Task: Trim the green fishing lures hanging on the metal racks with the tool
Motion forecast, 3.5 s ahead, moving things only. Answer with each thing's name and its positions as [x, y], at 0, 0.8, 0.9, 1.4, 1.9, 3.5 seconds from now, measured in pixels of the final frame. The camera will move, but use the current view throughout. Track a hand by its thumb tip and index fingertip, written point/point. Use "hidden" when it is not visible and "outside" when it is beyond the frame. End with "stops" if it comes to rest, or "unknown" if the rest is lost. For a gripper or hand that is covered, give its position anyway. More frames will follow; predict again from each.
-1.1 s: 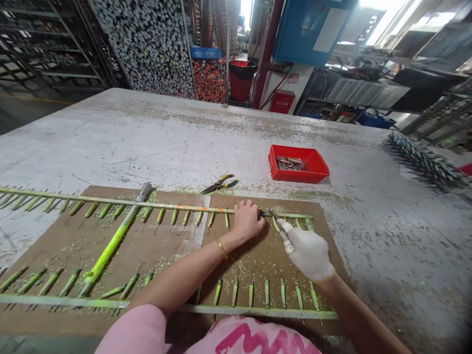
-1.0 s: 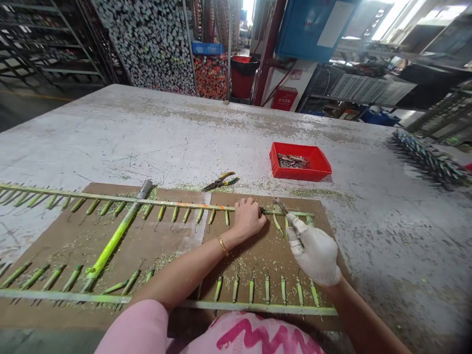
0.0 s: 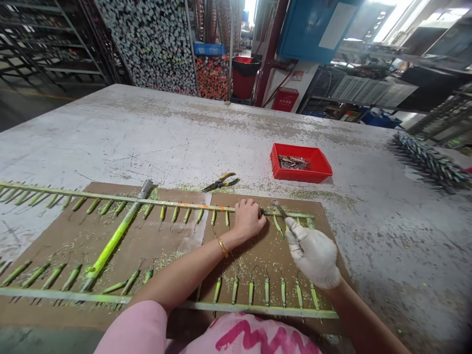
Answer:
small metal hammer: [285, 217] [280, 226] [289, 220] [280, 227] [291, 220] [337, 272]
right hand: [290, 234]/[283, 220] [290, 235]/[283, 224] [292, 235]/[288, 221] [290, 236]/[285, 223] [292, 234]/[289, 221] [339, 286]/[341, 265]

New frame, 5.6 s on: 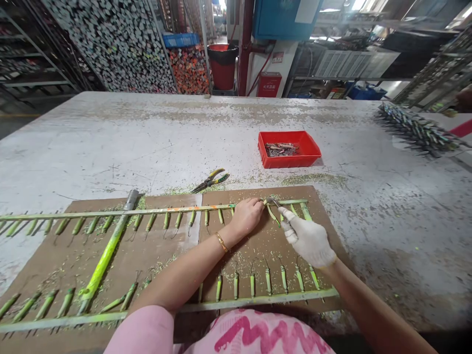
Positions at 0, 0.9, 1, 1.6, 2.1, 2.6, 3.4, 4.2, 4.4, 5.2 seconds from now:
small metal hammer: [282, 211] [306, 201] [296, 211] [320, 198] [285, 214] [307, 204] [281, 211] [314, 196] [285, 212] [308, 202]
right hand: [290, 222]/[284, 209] [298, 221]/[297, 204] [295, 222]/[291, 207] [301, 222]/[298, 204] [296, 221]/[291, 205] [298, 221]/[295, 204] [293, 220]/[286, 204] [300, 216]/[301, 200] [296, 219]/[290, 203] [297, 217]/[295, 202]

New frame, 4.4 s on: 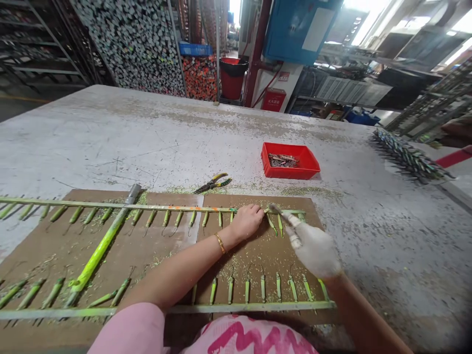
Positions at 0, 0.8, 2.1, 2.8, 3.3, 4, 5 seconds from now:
small metal hammer: [284, 218] [307, 210] [309, 207] [303, 205] [282, 218] [286, 214] [285, 215]

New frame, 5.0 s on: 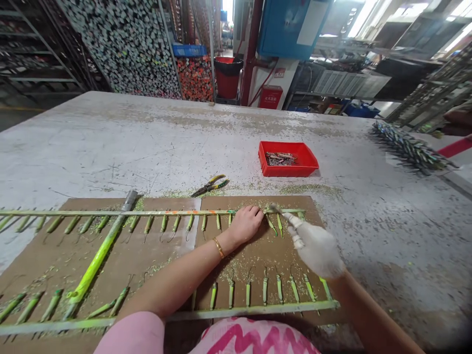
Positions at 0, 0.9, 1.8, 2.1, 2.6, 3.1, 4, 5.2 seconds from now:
small metal hammer: [284, 215] [283, 216] [302, 203] [286, 215] [284, 215] [281, 216] [295, 208] [282, 219]
right hand: [295, 227]/[287, 212] [300, 229]/[288, 213] [305, 225]/[297, 208] [300, 230]/[286, 214] [298, 227]/[287, 213] [297, 229]/[286, 214] [300, 231]/[293, 216] [298, 232]/[286, 215]

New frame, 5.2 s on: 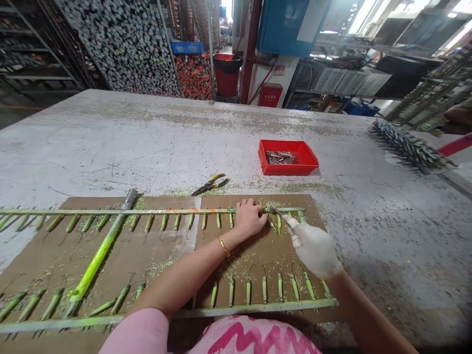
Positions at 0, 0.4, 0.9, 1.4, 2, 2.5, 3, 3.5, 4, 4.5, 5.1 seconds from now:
small metal hammer: [282, 217] [285, 211] [285, 214] [286, 212] [281, 215] [285, 210] [287, 211] [290, 209] [290, 212] [305, 211] [319, 230]
left hand: [264, 213]/[261, 217] [263, 212]/[260, 216] [263, 212]/[259, 215] [264, 212]/[259, 215] [265, 211]/[260, 215] [265, 211]/[259, 215] [264, 212]/[260, 216] [263, 212]/[259, 216] [263, 213]/[260, 216] [263, 216]/[260, 216] [270, 221]/[273, 220]
right hand: [298, 230]/[287, 213] [298, 227]/[289, 211] [297, 229]/[287, 213] [299, 228]/[288, 211] [298, 227]/[285, 211] [298, 228]/[286, 210] [302, 225]/[289, 208] [303, 225]/[292, 209] [304, 227]/[291, 210] [313, 224]/[309, 208] [326, 244]/[324, 229]

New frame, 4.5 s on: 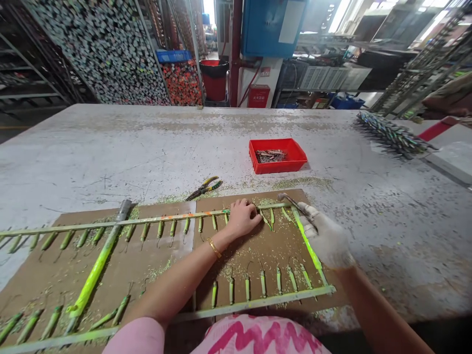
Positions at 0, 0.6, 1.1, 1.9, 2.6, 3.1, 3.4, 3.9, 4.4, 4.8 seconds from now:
small metal hammer: [296, 207] [311, 225] [301, 216] [289, 211] [288, 216] [296, 205] [293, 211] [287, 213] [295, 208] [297, 205]
left hand: [258, 216]/[256, 217] [265, 220]/[268, 219] [270, 210]/[267, 208] [270, 210]/[269, 209] stops
right hand: [305, 219]/[300, 205] [319, 237]/[316, 223] [306, 224]/[303, 212] [299, 224]/[292, 209] [303, 227]/[293, 212] [304, 225]/[298, 209] [305, 226]/[295, 212] [304, 228]/[292, 214] [306, 226]/[297, 210] [305, 225]/[295, 209]

